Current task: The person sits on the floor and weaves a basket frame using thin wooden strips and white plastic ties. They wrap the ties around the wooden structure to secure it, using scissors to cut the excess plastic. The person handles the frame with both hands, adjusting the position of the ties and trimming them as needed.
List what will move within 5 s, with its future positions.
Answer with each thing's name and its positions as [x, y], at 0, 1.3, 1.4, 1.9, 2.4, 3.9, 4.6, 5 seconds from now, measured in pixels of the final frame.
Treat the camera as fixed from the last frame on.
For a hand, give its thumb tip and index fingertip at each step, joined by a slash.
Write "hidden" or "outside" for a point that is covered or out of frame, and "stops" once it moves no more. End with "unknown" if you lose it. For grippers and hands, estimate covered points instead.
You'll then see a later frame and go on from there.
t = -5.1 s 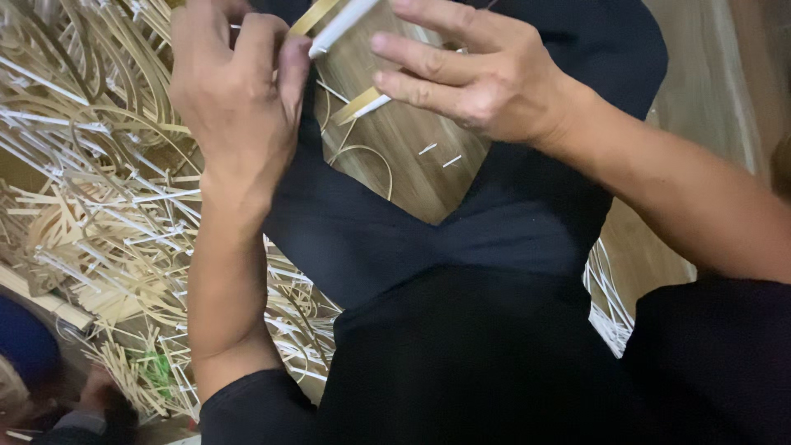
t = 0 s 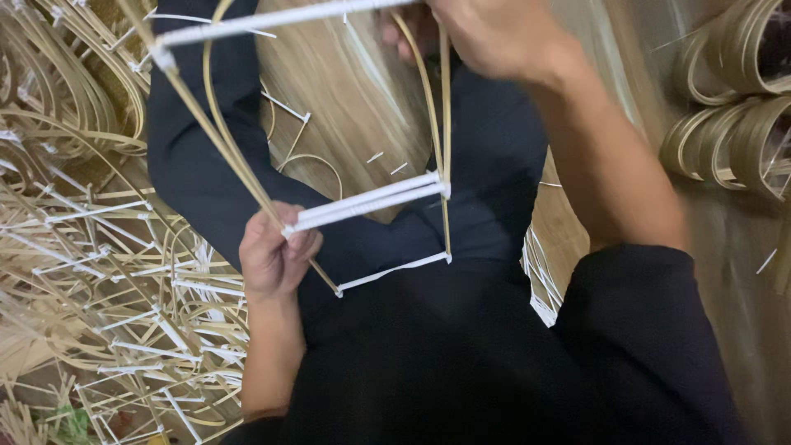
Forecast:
arched wooden frame with white crossbars: [324, 111] [344, 128] [342, 129] [349, 119] [352, 113] [355, 101] [366, 124] [360, 141]
left hand: [272, 221]/[291, 223] [298, 232]/[311, 229] [295, 232]/[303, 226] [287, 226]/[296, 219] [291, 222]/[303, 219] [291, 196]/[303, 195] [309, 219]/[316, 188] [306, 224]/[309, 193]
right hand: outside/[403, 32] outside/[446, 28] outside/[440, 6] outside/[460, 47] outside/[459, 57] outside/[413, 26] [428, 49]/[411, 54] [413, 109]/[403, 96]

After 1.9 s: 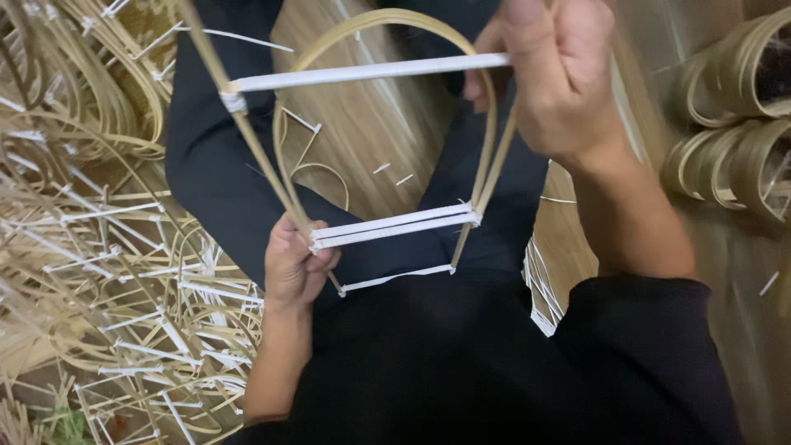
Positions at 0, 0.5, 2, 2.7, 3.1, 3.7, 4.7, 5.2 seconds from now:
arched wooden frame with white crossbars: [373, 133] [377, 128] [374, 113] [382, 135] [375, 151] [375, 130] [374, 111] [379, 111]
left hand: [302, 233]/[310, 226] [305, 229]/[317, 226] [305, 202]/[317, 203] [321, 226]/[328, 196] [317, 231]/[320, 200] [315, 226]/[328, 203] [295, 240]/[309, 223] [300, 242]/[309, 236]
right hand: [528, 3]/[490, 72] outside/[487, 80] outside/[434, 44] [448, 67]/[429, 69] [428, 123]/[418, 109] [441, 94]/[422, 97] [445, 78]/[426, 80] [444, 86]/[426, 75]

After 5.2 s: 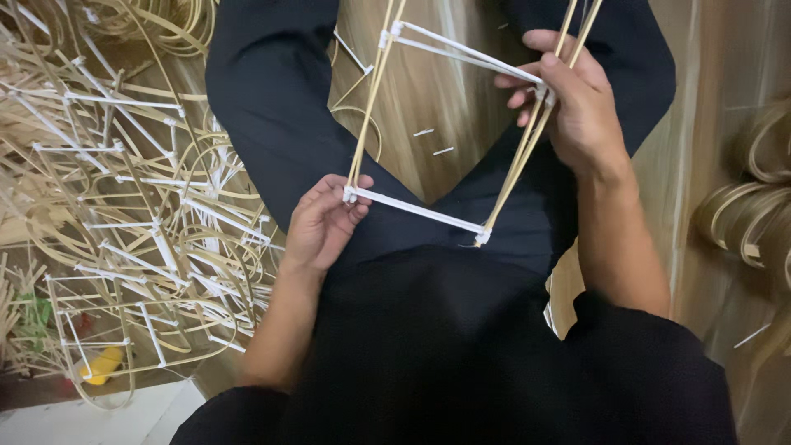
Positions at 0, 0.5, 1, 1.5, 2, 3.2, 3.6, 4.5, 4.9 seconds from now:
arched wooden frame with white crossbars: [470, 64] [468, 65] [473, 64] [465, 51] [450, 75] outside outside outside outside
arched wooden frame with white crossbars: hidden hidden hidden hidden hidden [102, 111] [102, 111] [113, 100] [62, 134]
left hand: [339, 187]/[350, 183] [357, 198]/[363, 174] [365, 199]/[364, 177] [354, 199]/[349, 170] [354, 208]/[346, 183] [269, 196]/[266, 186] [241, 191]/[236, 183] [232, 137]/[211, 133] [191, 168]/[195, 158]
right hand: [552, 54]/[531, 38] [559, 39]/[540, 35] [559, 41]/[540, 39] [539, 45]/[533, 34] [514, 61]/[512, 35] outside outside outside outside

